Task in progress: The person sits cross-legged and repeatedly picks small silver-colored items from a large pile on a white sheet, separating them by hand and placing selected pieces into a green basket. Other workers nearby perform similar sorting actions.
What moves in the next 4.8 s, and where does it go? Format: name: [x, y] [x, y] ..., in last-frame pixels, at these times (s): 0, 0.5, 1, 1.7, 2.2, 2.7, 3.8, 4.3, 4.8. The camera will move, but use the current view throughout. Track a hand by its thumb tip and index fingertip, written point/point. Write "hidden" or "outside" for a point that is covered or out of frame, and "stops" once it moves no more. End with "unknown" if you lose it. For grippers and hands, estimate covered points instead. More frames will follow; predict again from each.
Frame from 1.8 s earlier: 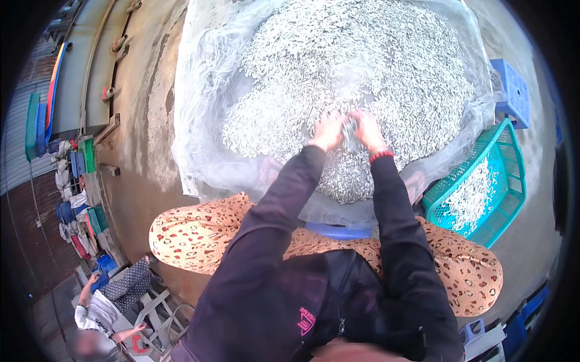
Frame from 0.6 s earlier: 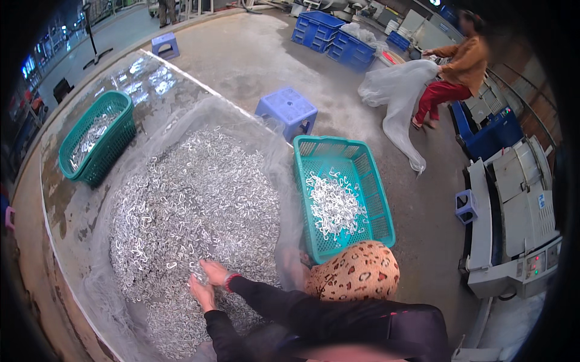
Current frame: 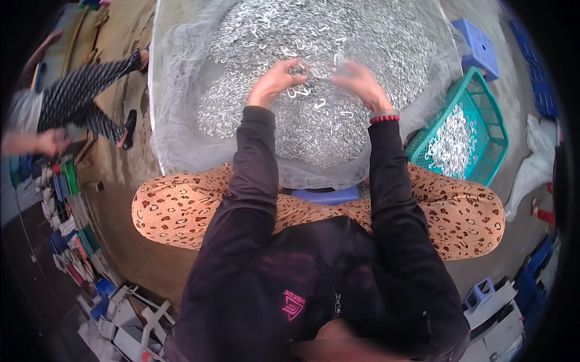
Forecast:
bunch of silver hooks: hidden hidden hidden [337, 85] [346, 78] [352, 83] [343, 75] [332, 75] [333, 74]
left hand: [308, 75]/[304, 68] [313, 84]/[319, 78] [314, 88]/[307, 72] [329, 90]/[323, 90] [320, 79]/[317, 82] [325, 71]/[325, 71] [334, 75]/[335, 72] [326, 72]/[328, 68] [277, 70]/[279, 62]
right hand: [334, 73]/[332, 70] [338, 88]/[341, 80] [340, 90]/[341, 87] [340, 86]/[341, 82] [348, 70]/[343, 71] [355, 66]/[345, 67] [350, 73]/[346, 73] [338, 70]/[335, 67] [347, 65]/[340, 60]

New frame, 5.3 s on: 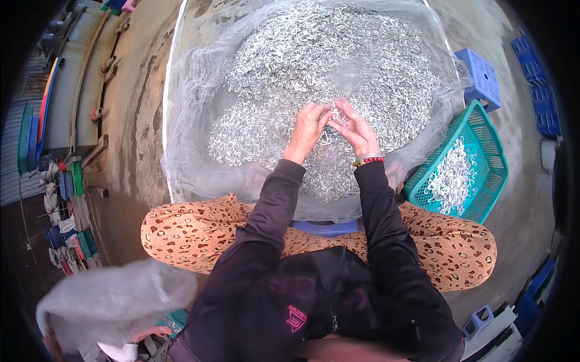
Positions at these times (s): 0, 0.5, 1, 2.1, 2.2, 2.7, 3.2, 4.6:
bunch of silver hooks: hidden hidden [285, 124] [291, 119] [292, 119] [290, 122] [289, 125] [300, 131]
left hand: [329, 113]/[329, 106] [323, 101]/[321, 99] [284, 111]/[290, 110] [306, 110]/[312, 111] [289, 105]/[298, 108] [314, 135]/[309, 135] [287, 119]/[291, 112] [294, 111]/[301, 127]
right hand: [345, 106]/[339, 98] [344, 103]/[338, 107] [332, 125]/[332, 121] [337, 121]/[343, 121] [332, 128]/[337, 129] [349, 114]/[347, 112] [358, 132]/[352, 129] [348, 149]/[354, 151]

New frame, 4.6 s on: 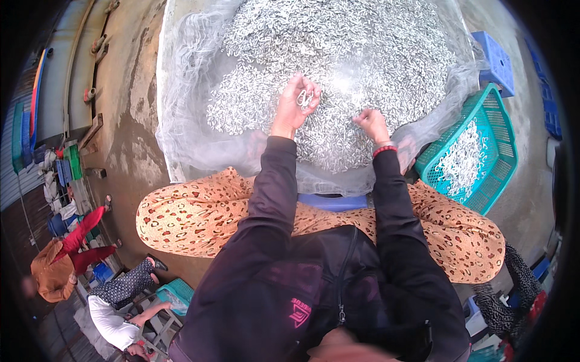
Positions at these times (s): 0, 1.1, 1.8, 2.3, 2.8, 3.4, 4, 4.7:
bunch of silver hooks: hidden hidden [379, 99] [377, 97] [375, 95] [383, 101] [368, 94] [363, 99]
bunch of silver hooks: [304, 98] hidden hidden hidden hidden hidden [337, 76] hidden
left hand: [297, 75]/[305, 93] [320, 100]/[313, 102] [309, 94]/[307, 101] [321, 97]/[319, 99] [330, 53]/[327, 64] [340, 90]/[335, 88] [335, 71]/[332, 78] [344, 89]/[345, 83]
right hand: [355, 119]/[361, 121] [338, 112]/[340, 110] [378, 86]/[377, 84] [360, 96]/[362, 92] [365, 89]/[366, 90] [387, 84]/[381, 88] [365, 85]/[360, 78] [358, 92]/[350, 82]

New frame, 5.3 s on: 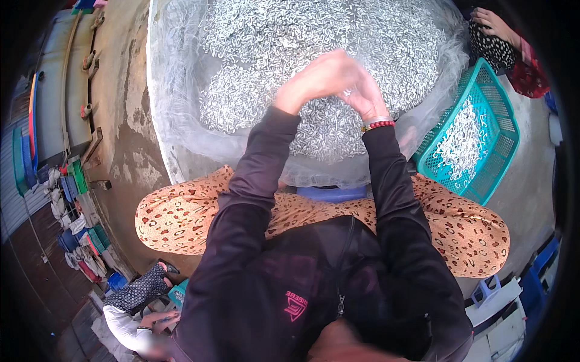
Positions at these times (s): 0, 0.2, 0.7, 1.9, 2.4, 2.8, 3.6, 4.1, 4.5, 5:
bunch of silver hooks: [348, 91] [378, 75] hidden hidden hidden hidden hidden hidden hidden hidden
left hand: [357, 76]/[355, 69] [344, 54]/[347, 47] [322, 77]/[318, 67] [320, 67]/[318, 65] [327, 69]/[322, 68] [335, 74]/[327, 68] [331, 79]/[323, 90] [299, 84]/[302, 83] [266, 56]/[269, 56] [306, 78]/[302, 83]
right hand: [356, 62]/[337, 64] [397, 66]/[380, 56] [461, 98]/[473, 96] [335, 75]/[328, 74] [338, 68]/[335, 67] [344, 68]/[340, 66] [378, 61]/[378, 70] [326, 84]/[331, 80] [333, 67]/[338, 72] [333, 70]/[327, 64]

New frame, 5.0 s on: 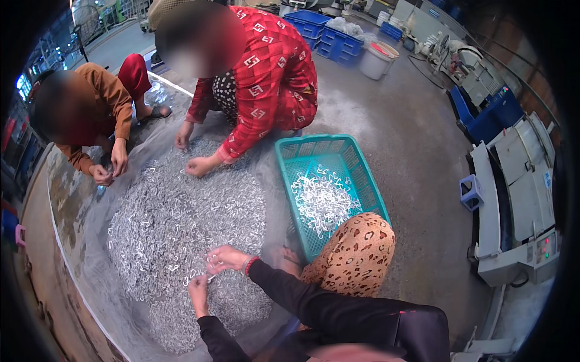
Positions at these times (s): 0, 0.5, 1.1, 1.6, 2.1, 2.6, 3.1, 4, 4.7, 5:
bunch of silver hooks: hidden hidden [215, 256] hidden hidden hidden hidden hidden hidden [196, 266]
left hand: [204, 276]/[205, 281] [198, 274]/[196, 272] [211, 263]/[211, 258] [199, 264]/[199, 264] [200, 261]/[197, 264] [195, 259]/[192, 260] [204, 260]/[202, 265] [200, 270]/[201, 269] [198, 267]/[197, 268] [192, 269]/[192, 267]
right hand: [212, 260]/[206, 258] [221, 266]/[216, 256] [209, 249]/[209, 250] [207, 250]/[205, 249] [205, 239]/[206, 237] [216, 216]/[215, 215] [204, 241]/[205, 238] [203, 245]/[202, 243] [200, 249]/[201, 246] [195, 264]/[195, 265]

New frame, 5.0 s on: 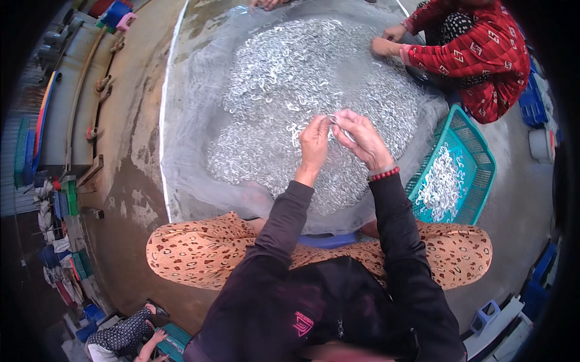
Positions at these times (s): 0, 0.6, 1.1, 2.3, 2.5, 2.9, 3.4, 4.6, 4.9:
bunch of silver hooks: [334, 120] [345, 132] [348, 130] [333, 123] [342, 123] [348, 127] [342, 128] hidden hidden
left hand: [328, 120]/[330, 118] [327, 127]/[329, 125] [314, 114]/[318, 115] [314, 112]/[320, 109] [283, 107]/[289, 107] [296, 112]/[303, 125] [336, 129]/[336, 132] [320, 137]/[320, 144] [329, 165]/[323, 164]
right hand: [338, 118]/[335, 119] [342, 126]/[342, 128] [345, 114]/[341, 120] [324, 113]/[326, 114] [346, 106]/[337, 105] [359, 108]/[354, 108] [353, 118]/[350, 119] [345, 144]/[350, 137] [343, 162]/[354, 132]

